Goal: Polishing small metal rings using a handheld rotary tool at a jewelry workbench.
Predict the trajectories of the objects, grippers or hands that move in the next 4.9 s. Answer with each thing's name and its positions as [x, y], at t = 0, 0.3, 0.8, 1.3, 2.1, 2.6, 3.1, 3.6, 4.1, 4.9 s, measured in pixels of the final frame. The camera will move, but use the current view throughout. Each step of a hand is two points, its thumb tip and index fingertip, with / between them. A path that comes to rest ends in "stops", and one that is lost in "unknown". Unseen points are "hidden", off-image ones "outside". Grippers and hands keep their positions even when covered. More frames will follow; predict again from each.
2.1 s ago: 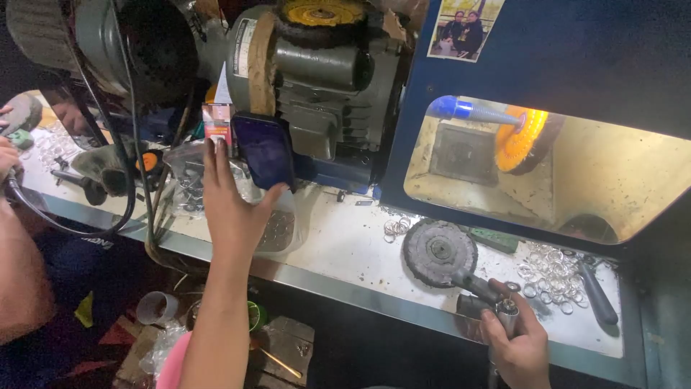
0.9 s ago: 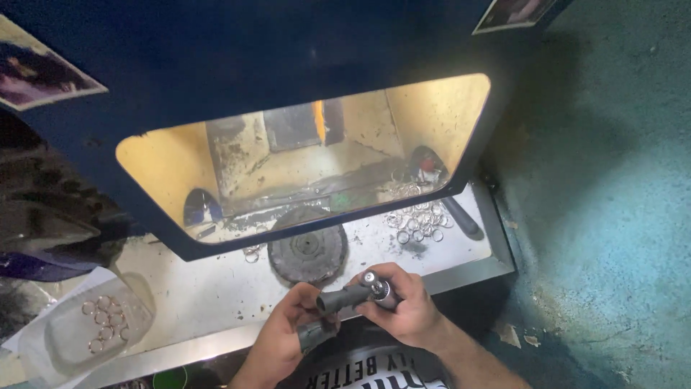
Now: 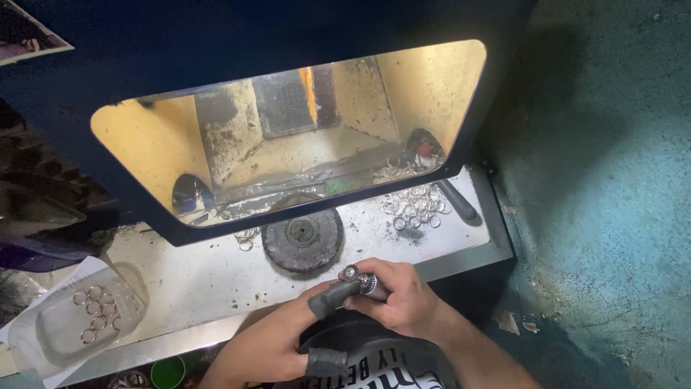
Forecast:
grey rotary tool handpiece: [373, 286] [377, 289] [386, 274] [407, 210] [423, 206] [435, 204] [431, 208] [417, 208] [418, 200] [346, 247]
left hand: [348, 356]/[362, 285] [341, 336]/[358, 293] [336, 323]/[354, 281] [311, 278]/[302, 248] [307, 278]/[306, 250] [306, 277]/[308, 249] [306, 278]/[308, 250] [306, 276]/[308, 263] [306, 274]/[308, 261] [313, 285]/[297, 265]
right hand: [346, 305]/[348, 278] [349, 316]/[352, 265] [358, 293]/[362, 257] [390, 210]/[414, 218] [407, 209]/[428, 220] [408, 211]/[410, 207] [403, 216]/[414, 206] [396, 219]/[404, 200] [406, 198]/[413, 182] [332, 252]/[329, 236]

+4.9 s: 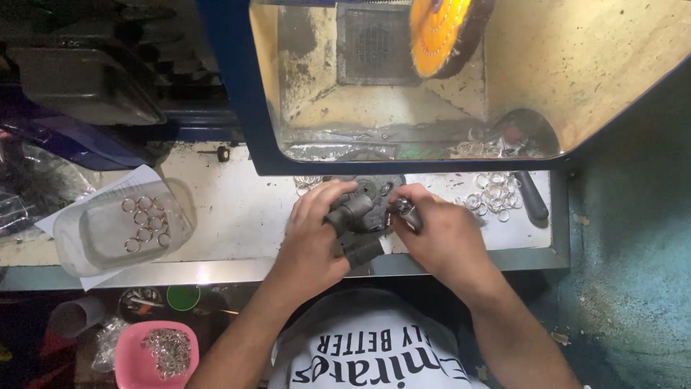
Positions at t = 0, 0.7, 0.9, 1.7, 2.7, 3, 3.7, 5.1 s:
grey rotary tool handpiece: [410, 217] [419, 214] [421, 212] [426, 219] [469, 217] [471, 202] [481, 198] [429, 225]
left hand: [370, 247]/[358, 223] [359, 237]/[367, 229] [360, 237]/[369, 231] [371, 230]/[369, 227] [367, 238]/[357, 234] [413, 237]/[405, 221] [390, 235]/[391, 212] [360, 233]/[368, 226]
right hand: [394, 219]/[394, 201] [392, 220]/[408, 197] [387, 228]/[406, 200] [392, 225]/[426, 179] [452, 221]/[465, 205] [457, 204]/[471, 184] [469, 199]/[481, 185] [400, 231]/[413, 210]

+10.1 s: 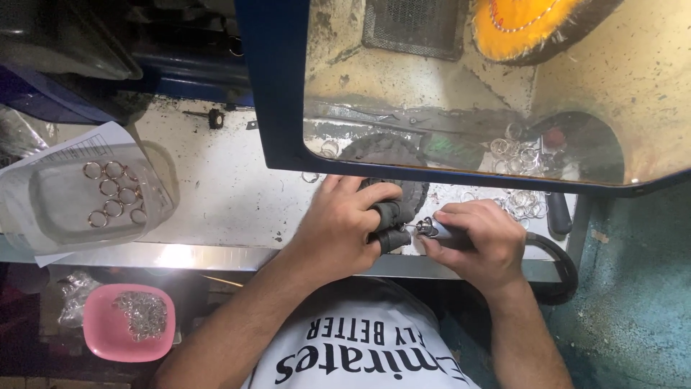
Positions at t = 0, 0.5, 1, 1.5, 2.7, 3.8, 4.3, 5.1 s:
grey rotary tool handpiece: [450, 232] [452, 233] [449, 234] [510, 242] [545, 250] [558, 212] [552, 204] [435, 219]
left hand: [370, 231]/[383, 226] [370, 231]/[385, 225] [371, 233]/[385, 227] [402, 242]/[384, 219] [328, 231]/[306, 195] [367, 251]/[354, 237] [368, 250]/[355, 234] [364, 238]/[359, 230]
right hand: [420, 233]/[438, 215] [421, 233]/[438, 215] [418, 236]/[437, 215] [479, 231]/[516, 224] [517, 240]/[557, 231] [535, 207]/[563, 208] [536, 196]/[558, 215] [408, 230]/[413, 197]

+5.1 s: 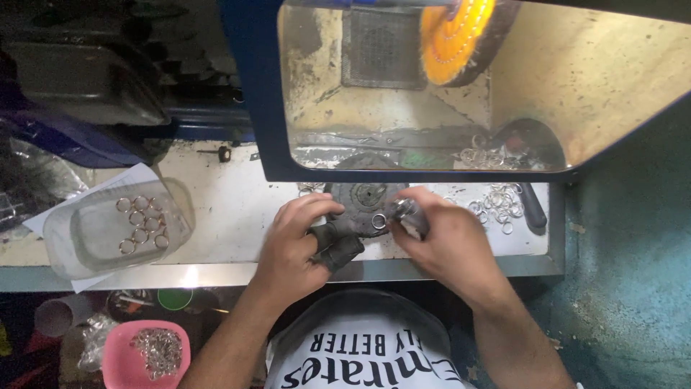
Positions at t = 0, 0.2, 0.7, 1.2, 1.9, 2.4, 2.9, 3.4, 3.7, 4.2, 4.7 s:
grey rotary tool handpiece: [412, 218] [416, 212] [438, 206] [435, 209] [454, 197] [456, 225] [431, 231] stops
small silver ring: [379, 220] [387, 228] stops
left hand: [352, 240]/[347, 233] [357, 248]/[348, 242] [363, 239]/[373, 231] stops
right hand: [391, 230]/[393, 202] [394, 226]/[408, 193] [403, 227]/[428, 192] [403, 219]/[442, 193] [443, 201]/[468, 193] [440, 227]/[453, 213] [408, 236]/[422, 215] stops

